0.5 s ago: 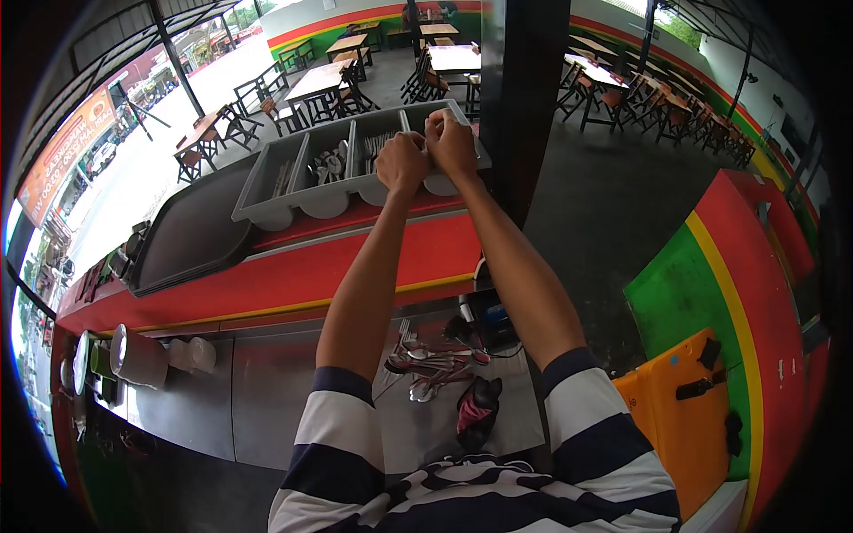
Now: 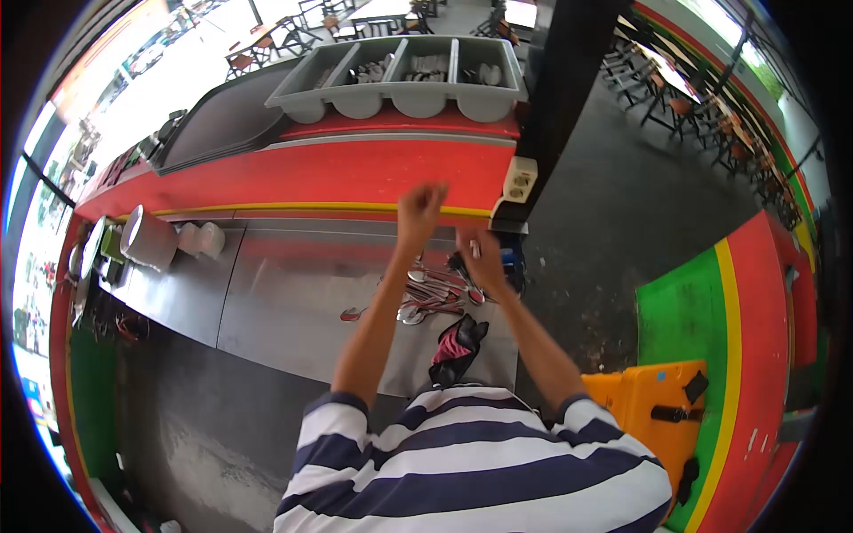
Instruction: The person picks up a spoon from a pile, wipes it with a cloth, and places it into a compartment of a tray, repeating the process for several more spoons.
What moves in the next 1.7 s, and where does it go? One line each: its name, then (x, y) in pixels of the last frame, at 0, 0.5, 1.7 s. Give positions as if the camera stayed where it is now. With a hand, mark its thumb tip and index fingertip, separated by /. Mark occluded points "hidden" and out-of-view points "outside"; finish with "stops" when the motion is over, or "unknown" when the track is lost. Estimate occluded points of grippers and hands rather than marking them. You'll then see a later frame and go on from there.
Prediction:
metal spoon: hidden (433, 312) (442, 331)
left hand: (443, 186)/(441, 199) (421, 329)/(417, 312) (447, 337)/(442, 342)
right hand: (459, 242)/(460, 235) (463, 364)/(449, 350) (454, 362)/(451, 346)

